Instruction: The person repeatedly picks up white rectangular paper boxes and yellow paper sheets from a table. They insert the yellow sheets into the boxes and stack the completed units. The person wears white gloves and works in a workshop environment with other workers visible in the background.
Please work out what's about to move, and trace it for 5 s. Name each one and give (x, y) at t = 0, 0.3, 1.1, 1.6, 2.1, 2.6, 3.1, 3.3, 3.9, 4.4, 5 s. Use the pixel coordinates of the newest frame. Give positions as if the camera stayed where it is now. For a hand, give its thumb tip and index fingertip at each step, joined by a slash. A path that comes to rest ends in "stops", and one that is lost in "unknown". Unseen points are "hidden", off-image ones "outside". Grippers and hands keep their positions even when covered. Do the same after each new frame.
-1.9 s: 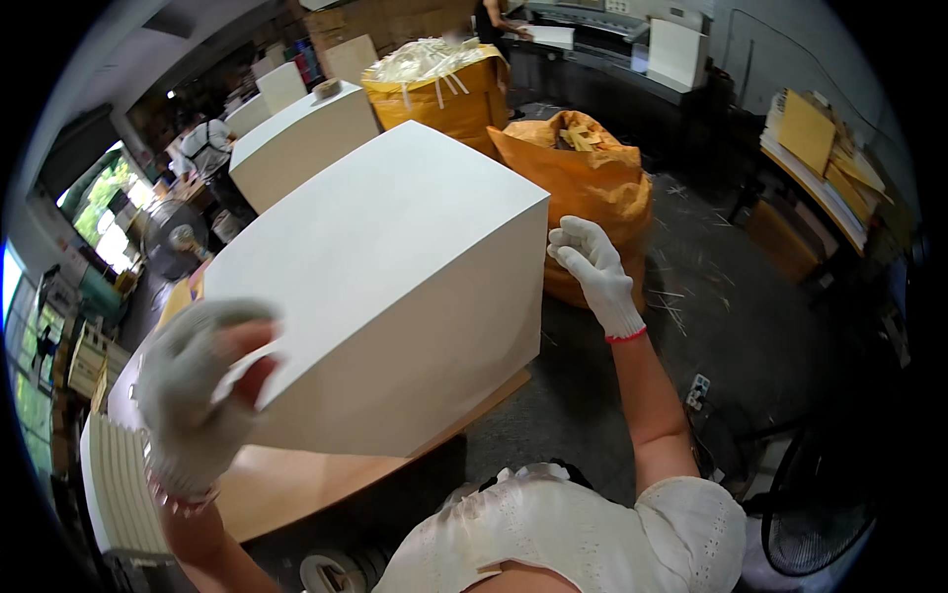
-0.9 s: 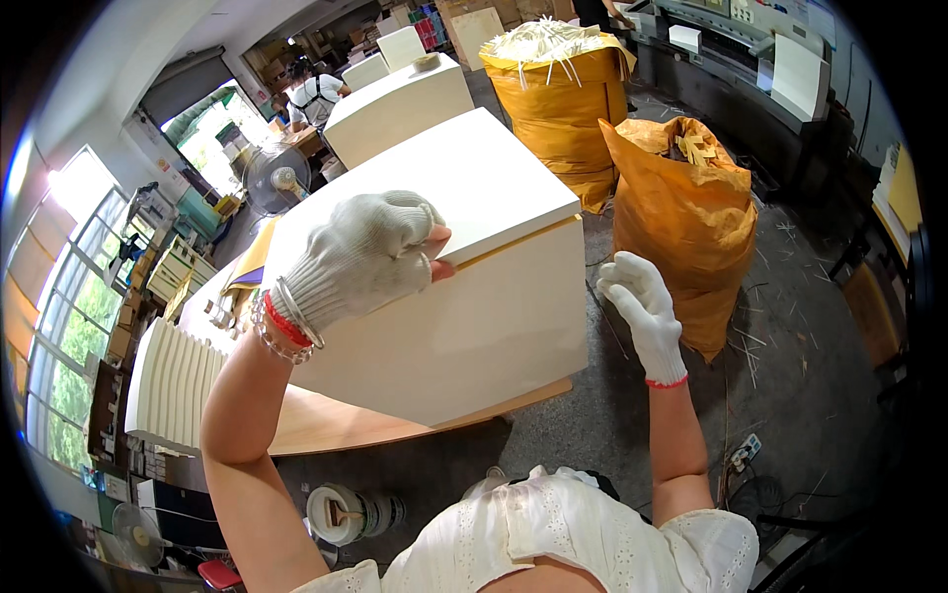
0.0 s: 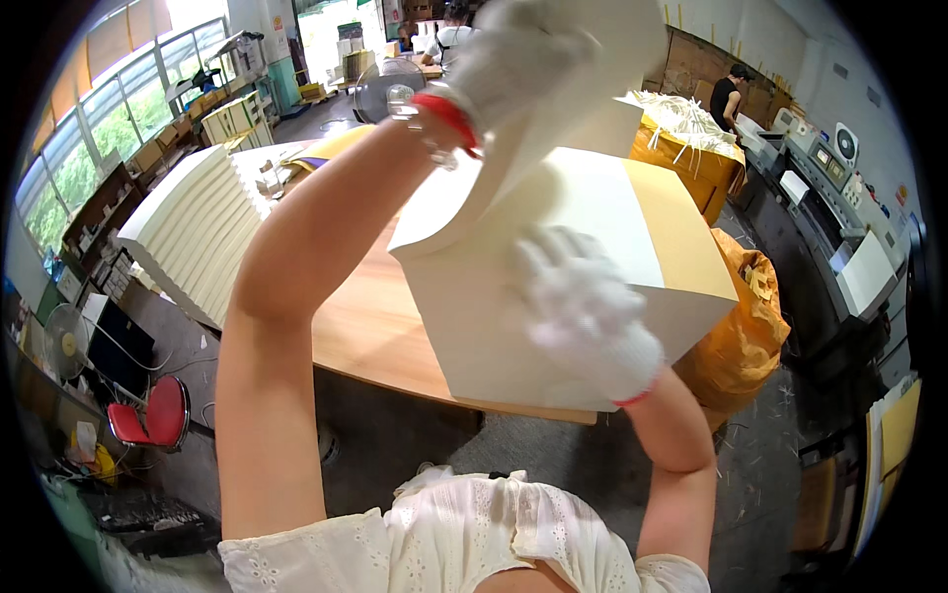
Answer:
white paper ream: (541, 104) (347, 101) (323, 291) (350, 323) (345, 332) stops
white paper ream: (570, 208) (570, 208) (570, 208) (570, 208) (570, 208) (570, 208) (570, 208) (570, 208) (596, 197) (594, 196) (603, 200)
left hand: (574, 47)/(574, 39) (262, 34)/(264, 21) (381, 281)/(361, 253) (325, 302)/(324, 302) (349, 223)/(356, 204) (663, 289)/(650, 251) (655, 285)/(640, 249) (625, 295)/(619, 240) (620, 281)/(608, 251) (611, 288)/(621, 248) (619, 285)/(630, 247)
right hand: (532, 290)/(535, 260) (424, 291)/(423, 250) (352, 358)/(367, 344) (375, 359)/(393, 358) (400, 400)/(405, 401) (606, 405)/(607, 383) (673, 386)/(673, 361) (692, 369)/(693, 343) (664, 366)/(665, 344) stops

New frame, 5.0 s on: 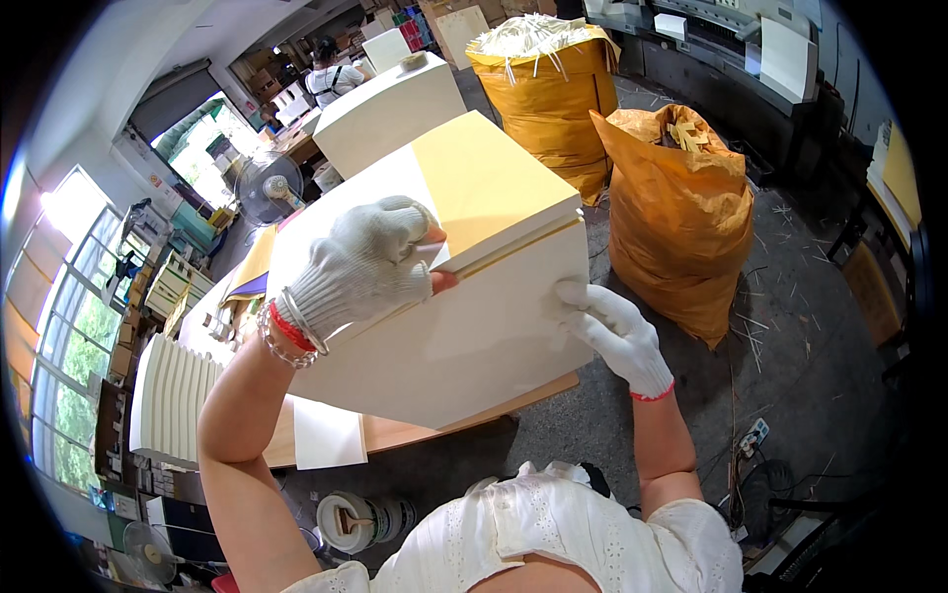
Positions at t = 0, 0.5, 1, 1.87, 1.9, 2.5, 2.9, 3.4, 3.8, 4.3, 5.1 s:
white paper ream: (415, 196) (403, 207) (266, 188) (172, 312) (181, 316) (326, 401) (324, 414) stops
yellow paper sheet: (487, 178) (478, 176) hidden hidden hidden (306, 355) (305, 363) stops
left hand: (441, 286)/(430, 241) (424, 289)/(415, 246) (195, 177)/(203, 176) (173, 319)/(166, 325) (184, 326)/(172, 330) (302, 437)/(293, 428) (310, 469)/(305, 454) (309, 467)/(306, 462) (295, 426)/(293, 424) (301, 437)/(298, 430) (308, 472)/(305, 462)
right hand: (576, 321)/(564, 293) (477, 269)/(449, 275) (310, 378)/(282, 333) (253, 380)/(249, 329) (263, 385)/(262, 340) (363, 440)/(371, 429) (368, 468)/(361, 445) (372, 462)/(361, 443) stops

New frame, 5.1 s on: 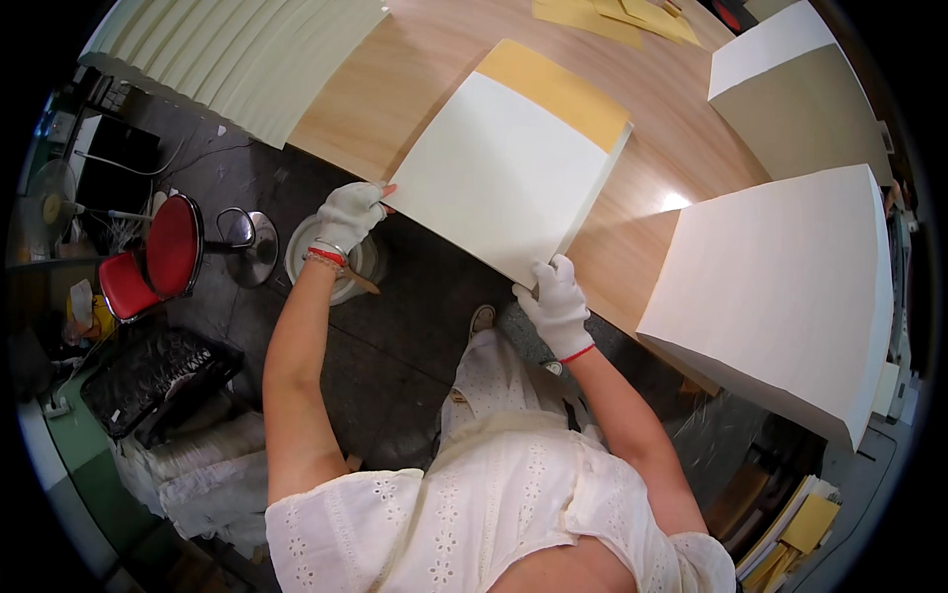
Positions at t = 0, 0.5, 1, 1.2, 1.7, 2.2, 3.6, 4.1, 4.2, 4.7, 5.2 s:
white paper ream: (880, 304) (880, 304) (880, 304) (880, 304) (880, 304) (880, 304) (876, 362) (881, 329) (892, 315) hidden (579, 13)
yellow paper sheet: (557, 92) (563, 91) (557, 83) (573, 83) (627, 43) hidden hidden hidden hidden hidden hidden
yellow paper sheet: (876, 377) (876, 377) (876, 377) (876, 377) (876, 377) (876, 377) (868, 361) (880, 350) (894, 355) (873, 191) outside
left hand: (384, 208)/(389, 188) (381, 206)/(386, 190) (378, 224)/(382, 188) (420, 189)/(414, 151) (591, 72)/(582, 42) (885, 354)/(897, 373) (851, 425)/(864, 416) (858, 424)/(875, 405) (881, 412)/(892, 392) unknown
right hand: (520, 291)/(535, 264) (517, 290)/(531, 264) (582, 111)/(594, 95) (598, 136)/(618, 118) (623, 428)/(635, 409) (800, 470)/(806, 456) (808, 464)/(816, 454) (841, 438)/(851, 434) (842, 432)/(858, 424) (784, 395)/(835, 381) (567, 234)/(622, 186)

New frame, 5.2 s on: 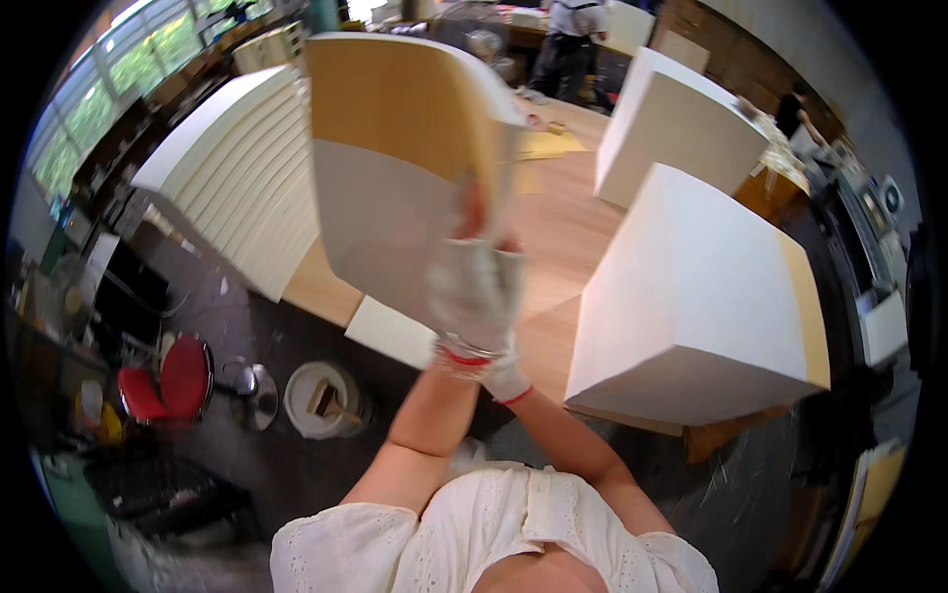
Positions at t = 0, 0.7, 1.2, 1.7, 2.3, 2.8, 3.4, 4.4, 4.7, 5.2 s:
white paper ream: (407, 193) (441, 300) (434, 300) (440, 297) (453, 307) stops
white paper ream: (726, 267) (726, 267) (726, 267) (726, 267) (726, 267) (726, 267) (771, 282) (758, 272) (740, 180) (480, 104)
yellow paper sheet: (403, 107) (476, 237) (465, 238) (464, 238) (481, 178) hidden hidden hidden hidden hidden
yellow paper sheet: (803, 308) (803, 308) (803, 308) (803, 308) (803, 308) (803, 308) (797, 310) (802, 292) (749, 248) (620, 176)
left hand: (510, 223)/(477, 206) (363, 348)/(362, 320) (357, 345)/(356, 333) (382, 341)/(380, 317) (481, 213)/(477, 191) (748, 303)/(771, 296) (774, 364)/(790, 347) (796, 359)/(816, 333) (820, 171)/(815, 155) (371, 23)/(370, 8)
right hand: (455, 329)/(488, 287) (461, 394)/(480, 349) (460, 392)/(471, 357) (458, 396)/(469, 361) (459, 408)/(471, 378) (606, 442)/(615, 419) (673, 446)/(688, 421) (798, 379)/(808, 366) (798, 361)/(808, 342) (625, 369)/(657, 322)

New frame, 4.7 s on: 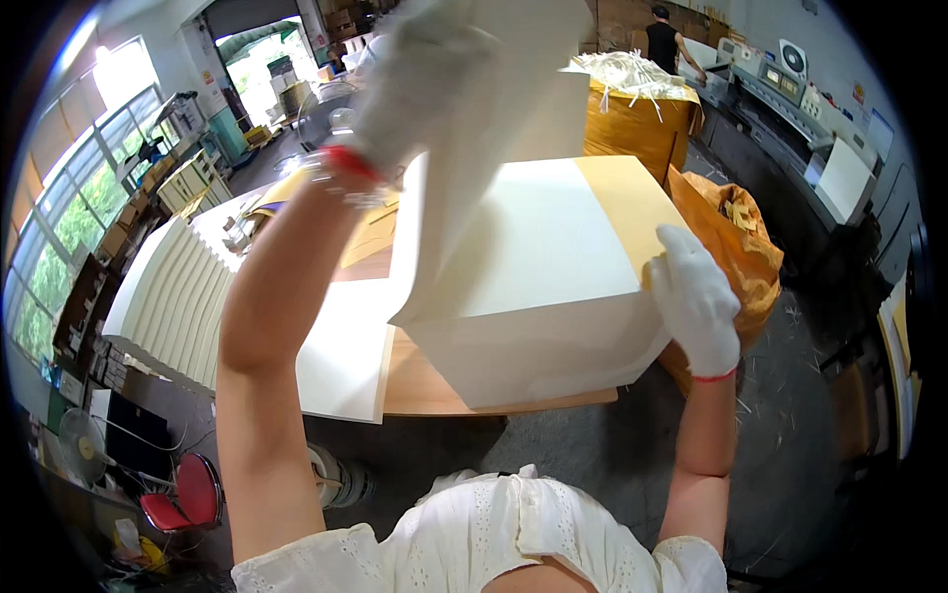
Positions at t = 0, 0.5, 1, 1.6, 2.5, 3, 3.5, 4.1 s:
white paper ream: (474, 133) (272, 200) (307, 298) (338, 352) (333, 349) (340, 361) stops
white paper ream: (533, 237) (533, 237) (533, 237) (533, 237) (533, 237) (533, 237) (533, 237) (581, 203)
yellow paper sheet: (553, 185) (408, 193) (316, 208) (342, 288) (338, 292) (348, 253) hidden hidden
yellow paper sheet: (630, 212) (630, 212) (630, 212) (630, 212) (630, 212) (630, 212) (630, 212) (649, 217)
left hand: (477, 67)/(477, 57) (167, 202)/(171, 186) (334, 268)/(297, 243) (299, 410)/(293, 389) (300, 396)/(292, 381) (372, 282)/(365, 262) (444, 210)/(461, 191) (624, 284)/(626, 259)
right hand: (656, 262)/(656, 236) (408, 353)/(395, 303) (370, 373)/(378, 346) (369, 419)/(370, 386) (376, 427)/(373, 399) (458, 448)/(472, 422) (558, 415)/(571, 392) (600, 410)/(611, 382)

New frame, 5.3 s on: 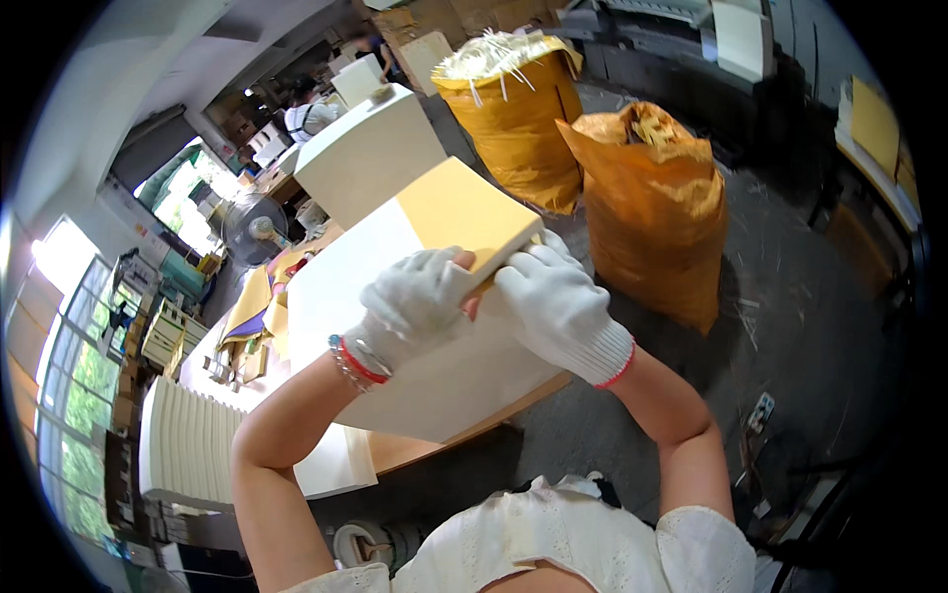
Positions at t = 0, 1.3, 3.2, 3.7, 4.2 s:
white paper ream: (407, 252) (196, 368) (336, 430) stops
yellow paper sheet: (467, 212) hidden (304, 384) (332, 376) (300, 371)
left hand: (466, 292)/(467, 258) (139, 387)/(132, 378) (312, 494)/(305, 483) (328, 376)/(313, 360) (316, 360)/(293, 349)
right hand: (513, 291)/(511, 280) (330, 428)/(298, 398) (376, 486)/(362, 459) (440, 485)/(441, 451) (474, 493)/(484, 464)

